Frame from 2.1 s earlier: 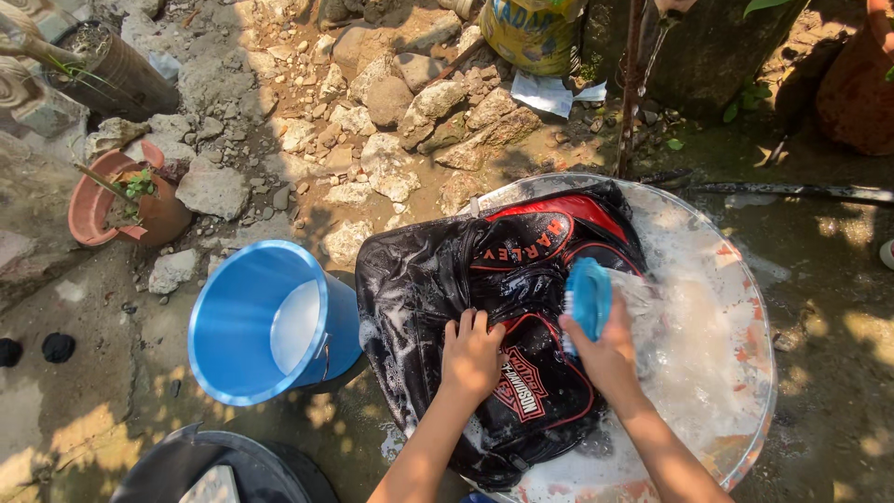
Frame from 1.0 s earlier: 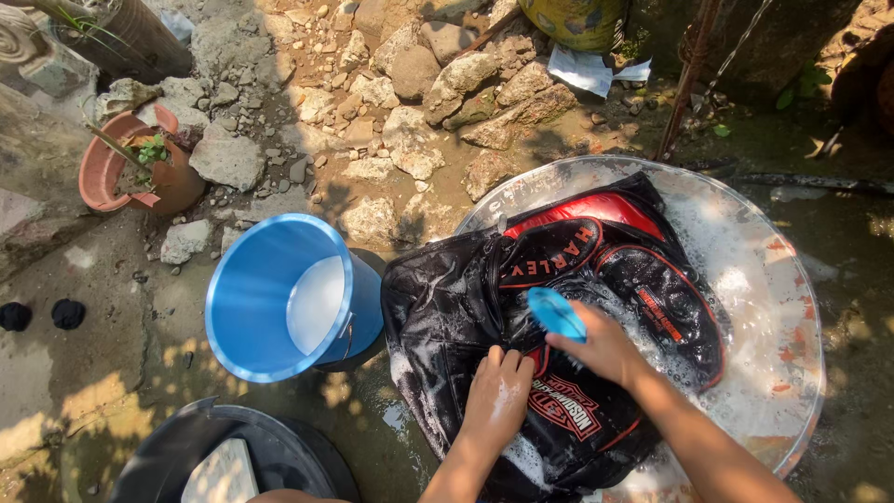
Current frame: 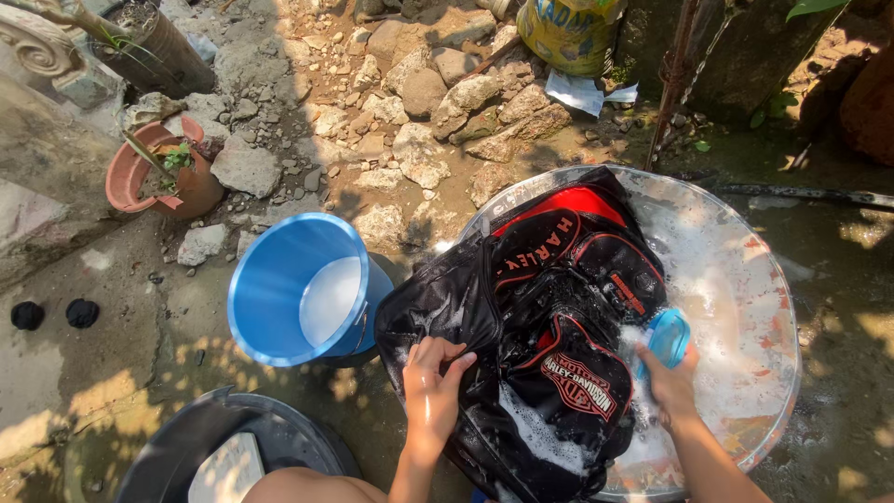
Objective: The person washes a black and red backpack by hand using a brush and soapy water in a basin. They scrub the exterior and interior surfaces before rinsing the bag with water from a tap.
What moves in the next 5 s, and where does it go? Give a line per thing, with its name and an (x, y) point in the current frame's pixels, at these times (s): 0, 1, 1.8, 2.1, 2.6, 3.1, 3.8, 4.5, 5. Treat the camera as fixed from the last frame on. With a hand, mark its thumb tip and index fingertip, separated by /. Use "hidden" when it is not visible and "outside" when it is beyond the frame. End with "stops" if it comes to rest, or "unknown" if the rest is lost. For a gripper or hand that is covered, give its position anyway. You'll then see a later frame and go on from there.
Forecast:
black and red backpack: (528, 342) (528, 334) (522, 333) (528, 332) (519, 335) (524, 322) (526, 332) (527, 334) (539, 330)
blue scrub brush: (665, 340) (515, 296) (644, 292) (689, 343) (507, 298) (449, 305) (463, 361) (703, 331) (667, 274)
left hand: (471, 359)/(459, 355) (441, 368)/(437, 376) (437, 364)/(442, 358) (516, 328)/(447, 298) (439, 338)/(448, 327) (433, 341)/(445, 332) (429, 346)/(439, 344) (522, 350)/(483, 318) (443, 332)/(407, 321)
right hand: (642, 344)/(680, 335) (508, 317)/(530, 305) (617, 309)/(664, 287) (666, 341)/(711, 355) (501, 321)/(517, 285) (444, 321)/(466, 289) (455, 373)/(474, 342) (666, 325)/(727, 329) (656, 300)/(671, 265)

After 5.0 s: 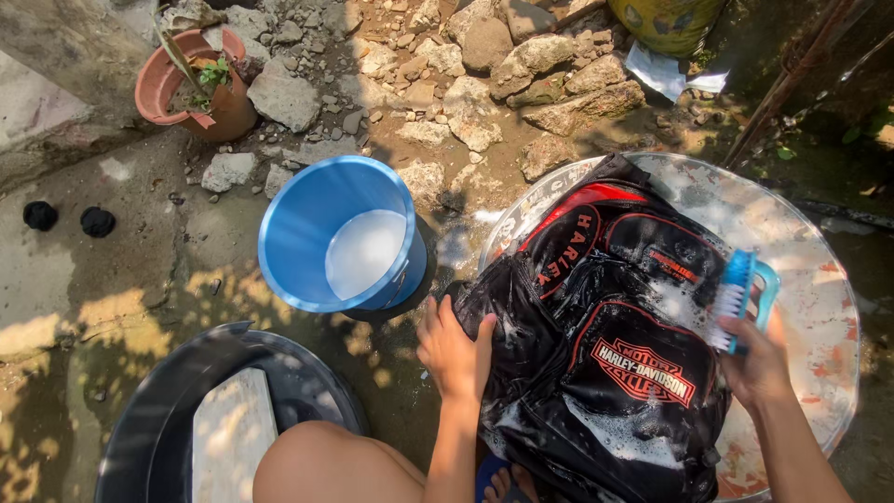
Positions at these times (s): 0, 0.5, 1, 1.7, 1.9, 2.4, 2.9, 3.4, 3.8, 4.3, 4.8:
black and red backpack: (598, 335) (602, 330) (613, 335) (619, 343) (625, 347) (577, 331) (576, 327) (575, 337) (563, 332) (563, 335) (572, 335)
blue scrub brush: (742, 298) (487, 287) (498, 383) (764, 345) (766, 358) (730, 357) (711, 336) (666, 343) (637, 344) (620, 383) (730, 354)
left hand: (490, 318)/(451, 300) (452, 333)/(458, 334) (458, 338)/(459, 338) (597, 373)/(547, 317) (586, 364)/(562, 347) (458, 272)/(447, 272) (645, 376)/(635, 349) (603, 364)/(596, 366) (590, 365)/(582, 375) (584, 354)/(590, 354) (605, 372)/(591, 368)
right hand: (725, 323)/(746, 289) (476, 316)/(499, 286) (504, 420)/(498, 367) (728, 353)/(777, 355) (742, 361)/(758, 360) (705, 357)/(718, 355) (714, 368)/(706, 314) (636, 353)/(665, 334) (620, 351)/(650, 356) (610, 370)/(637, 354) (707, 344)/(752, 361)

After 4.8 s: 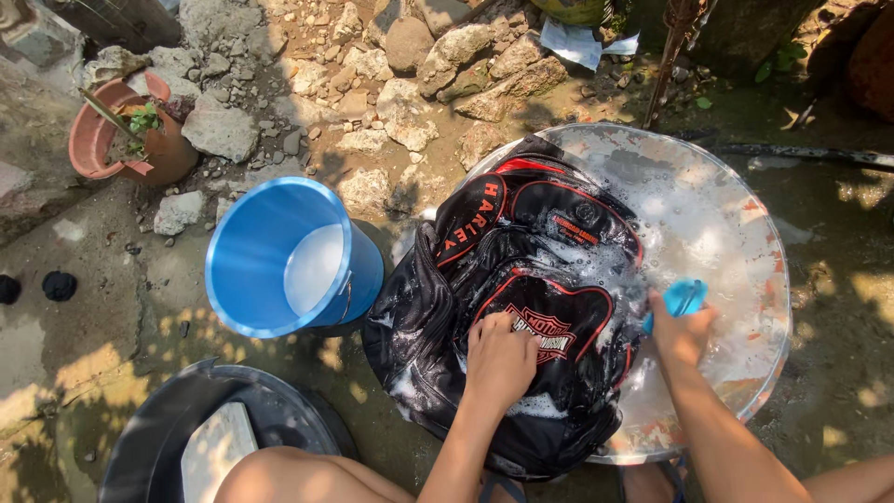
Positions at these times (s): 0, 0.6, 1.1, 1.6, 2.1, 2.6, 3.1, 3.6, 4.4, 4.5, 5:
black and red backpack: (506, 310) (515, 309) (518, 303) (517, 305) (515, 295) (515, 304) (516, 311) (522, 301) (516, 288) (513, 288) (517, 294)
blue scrub brush: (679, 300) (594, 287) (678, 291) (504, 272) (547, 233) (654, 248) (683, 306) (550, 267) (509, 258) (543, 270) (599, 290)
left hand: (538, 340)/(529, 337) (524, 321)/(527, 297) (580, 389)/(591, 369) (535, 422)/(551, 411) (529, 407)/(542, 398) (547, 392)/(536, 396) (535, 284)/(539, 272) (515, 291)/(524, 273) (505, 290)/(508, 280) (504, 289)/(505, 280) (505, 296)/(505, 287)
right hand: (656, 295)/(701, 303) (611, 298)/(596, 257) (655, 294)/(671, 290) (523, 292)/(527, 233) (540, 259)/(554, 207) (633, 268)/(673, 235) (675, 305)/(690, 294) (553, 299)/(548, 247) (527, 290)/(523, 242) (554, 299)/(544, 249) (611, 315)/(589, 267)

